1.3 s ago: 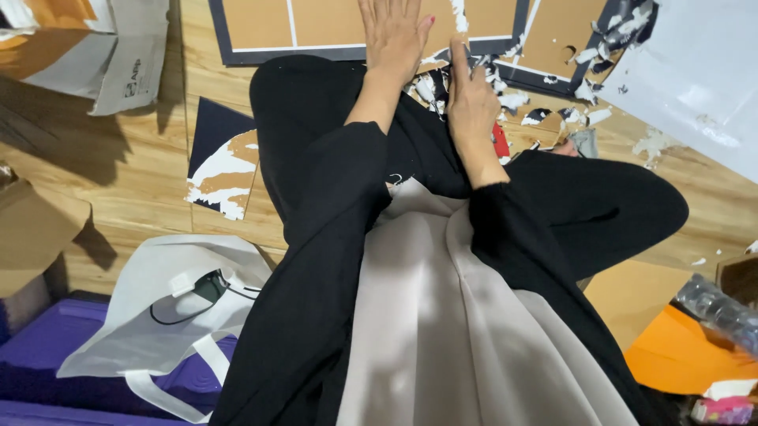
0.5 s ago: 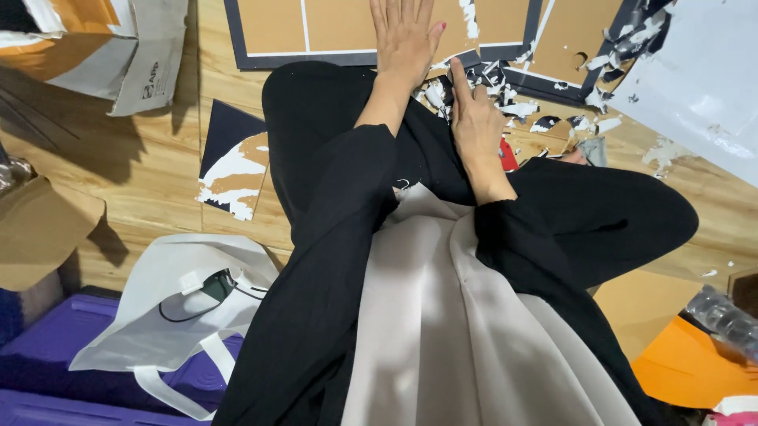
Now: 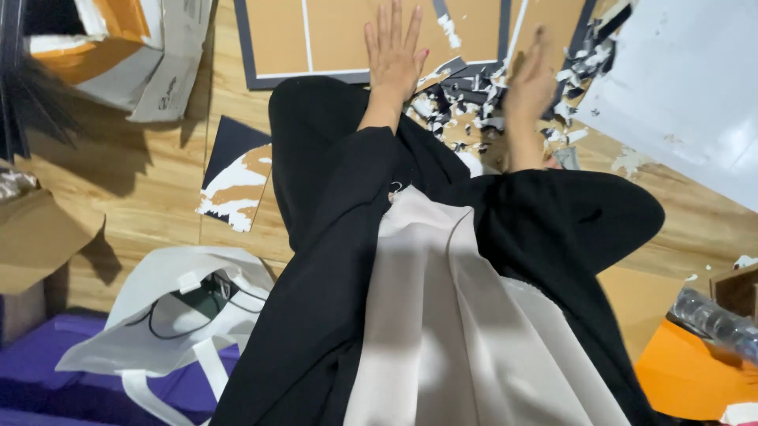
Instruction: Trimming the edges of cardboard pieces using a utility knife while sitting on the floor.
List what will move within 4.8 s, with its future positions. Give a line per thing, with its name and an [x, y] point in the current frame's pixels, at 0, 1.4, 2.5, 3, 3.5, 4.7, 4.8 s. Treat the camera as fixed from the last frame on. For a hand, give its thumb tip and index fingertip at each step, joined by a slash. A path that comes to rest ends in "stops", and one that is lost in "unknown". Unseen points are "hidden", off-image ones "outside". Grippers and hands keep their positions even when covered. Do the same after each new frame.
red utility knife: [529, 85] [479, 110] [487, 89] [503, 96] [515, 109] [473, 117] [467, 116]
cardboard piece with jagged torn black and white covering: [417, 35] [417, 35] [417, 35] [407, 17] [424, 21] [401, 37] [401, 40]
left hand: [425, 49]/[416, 8] [424, 56]/[413, 26] [434, 59]/[419, 18] [403, 64]/[413, 33] [334, 22]/[342, 3] [387, 67]/[369, 17] [404, 64]/[395, 16]
right hand: [534, 46]/[545, 27] [447, 94]/[440, 68] [488, 64]/[491, 38] [504, 75]/[509, 50] [516, 97]/[532, 64] [447, 90]/[455, 58] [443, 89]/[452, 55]

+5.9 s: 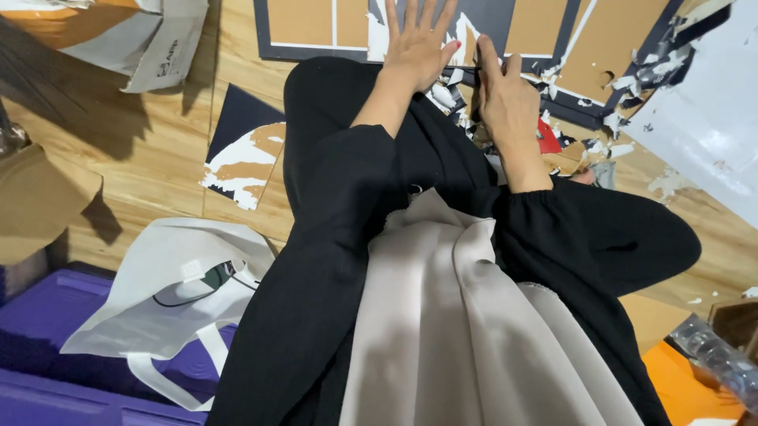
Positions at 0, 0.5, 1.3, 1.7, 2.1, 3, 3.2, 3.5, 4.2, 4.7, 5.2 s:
red utility knife: [515, 99] [567, 62] [571, 38] [572, 42] [545, 72] [537, 98] [520, 93] [493, 56] [514, 82] [498, 90] [495, 90]
cardboard piece with black triangular patch and white streaks: [244, 148] [244, 148] [244, 148] [244, 148] [244, 148] [244, 148] [244, 148] [201, 171] [158, 29] [281, 65] [333, 92]
left hand: [455, 39]/outside [463, 54]/outside outside unknown
right hand: [484, 72]/[486, 39] [573, 33]/[595, 1] [539, 58]/[584, 21] [540, 55]/[582, 22] [541, 64]/[562, 21] [524, 101]/[557, 66] [504, 92]/[538, 59] [487, 61]/[506, 27] [503, 89]/[524, 60] [491, 104]/[510, 66] [489, 104]/[507, 64]

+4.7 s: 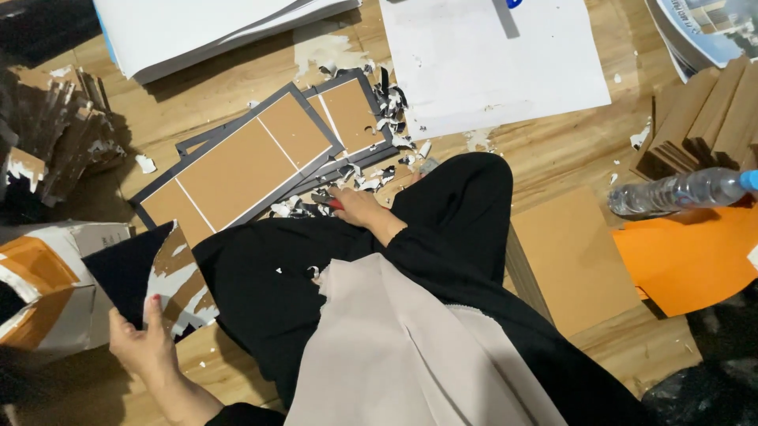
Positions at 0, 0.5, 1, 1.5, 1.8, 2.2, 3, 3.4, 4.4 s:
cardboard piece with black triangular patch and white streaks: [152, 284] [172, 278] [180, 271] [187, 270] [190, 271] [188, 266] [195, 260] [197, 261] [204, 162]
left hand: [155, 296]/[140, 307] [168, 289]/[156, 293] [174, 283]/[161, 285] [178, 280]/[163, 284] [181, 277]/[168, 282] [181, 275]/[169, 286] [186, 267]/[172, 282] [188, 269]/[173, 287] [196, 200]/[195, 174]

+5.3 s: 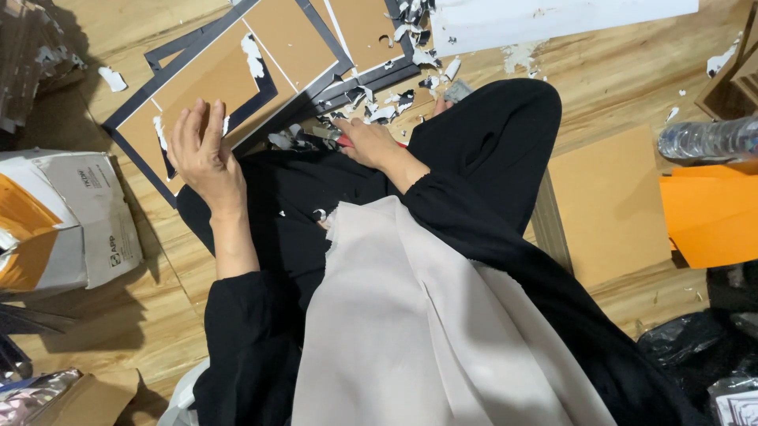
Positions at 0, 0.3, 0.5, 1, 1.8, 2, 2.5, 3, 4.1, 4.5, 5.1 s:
red utility knife: [348, 141] [350, 131] [374, 115] [372, 145] [356, 147] [356, 150] [343, 141] [333, 138] [354, 143] [353, 139] [360, 109]
cardboard piece with black triangular patch and white streaks: [216, 101] [226, 82] [260, 91] [269, 105] [251, 122] [251, 122] [251, 122] [251, 122] [243, 91] [235, 84] [252, 97]
left hand: [211, 132]/[221, 101] [226, 115]/[235, 78] [274, 116]/[276, 83] [311, 136]/[271, 76] [252, 95]/[233, 96] [277, 94]/[246, 79] [296, 96]/[263, 76] [299, 109]/[259, 75] [297, 138]/[291, 97] [264, 121]/[267, 96] [212, 127]/[220, 134]
right hand: [346, 149]/[338, 122] [348, 140]/[345, 113] [362, 111]/[369, 94] [344, 132]/[340, 105] [339, 139]/[328, 110] [335, 147]/[324, 120] [329, 145]/[311, 118] [318, 143]/[320, 129] [341, 146]/[331, 124] [337, 137]/[329, 121] [338, 99]/[342, 85]

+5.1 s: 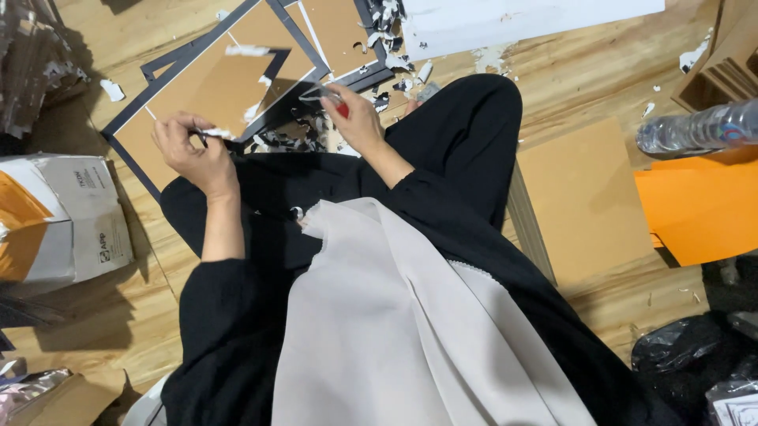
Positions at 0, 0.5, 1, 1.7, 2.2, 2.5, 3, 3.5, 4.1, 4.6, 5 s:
red utility knife: [343, 110] [364, 108] [356, 111] [329, 141] [329, 147] [332, 148] [362, 100] [327, 118] [277, 142] [274, 137] [275, 117]
cardboard piece with black triangular patch and white streaks: [235, 92] [287, 120] [278, 151] [248, 147] [254, 146] [253, 146] [257, 143] [264, 150] [254, 128] [246, 130] [247, 130]
left hand: [203, 123]/[209, 128] [249, 152]/[248, 152] [264, 156]/[235, 128] [246, 134]/[236, 124] [268, 136]/[260, 135] [263, 140]/[255, 132] [268, 140]/[256, 128] [282, 147]/[270, 131] [282, 146]/[263, 132] [283, 157]/[291, 147] [282, 147]/[299, 147]
right hand: [322, 101]/[327, 88] [344, 83]/[343, 81] [330, 104]/[327, 98] [314, 141]/[299, 112] [304, 147]/[284, 127] [309, 148]/[290, 126] [345, 87]/[341, 62] [309, 111]/[289, 85] [264, 133]/[246, 102] [261, 130]/[234, 106] [269, 111]/[252, 90]

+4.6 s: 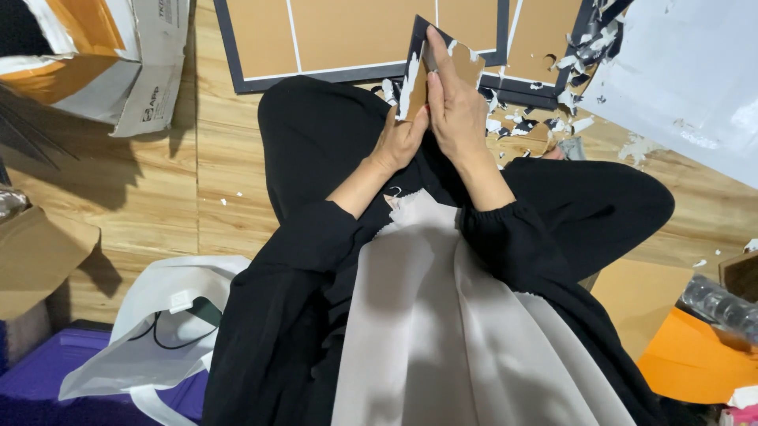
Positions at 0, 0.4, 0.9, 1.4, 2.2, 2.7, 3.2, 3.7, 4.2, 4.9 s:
red utility knife: [448, 95] [451, 66] [522, 65] [479, 65] [531, 103] [534, 93] [515, 100] [491, 83] [527, 106] [513, 115]
cardboard piece with black triangular patch and white streaks: [436, 73] [428, 70] [445, 87] [448, 84] [457, 133] [432, 95] [476, 123] [445, 121] [443, 78] [368, 127]
left hand: [425, 112]/[436, 105] [426, 98]/[436, 106] [427, 113]/[432, 120] [444, 118]/[442, 126] [413, 79]/[438, 98] [380, 63]/[401, 78] [470, 131]/[467, 103] [436, 112]/[432, 128] [405, 55]/[409, 60] [379, 89]/[393, 72]
right hand: [434, 76]/[435, 35] [449, 55]/[449, 20] [504, 52]/[516, 13] [469, 51]/[476, 54] [503, 80]/[508, 86] [518, 87]/[514, 81] [496, 84]/[499, 88] [482, 72]/[490, 82] [513, 87]/[513, 78] [506, 79]/[497, 74]

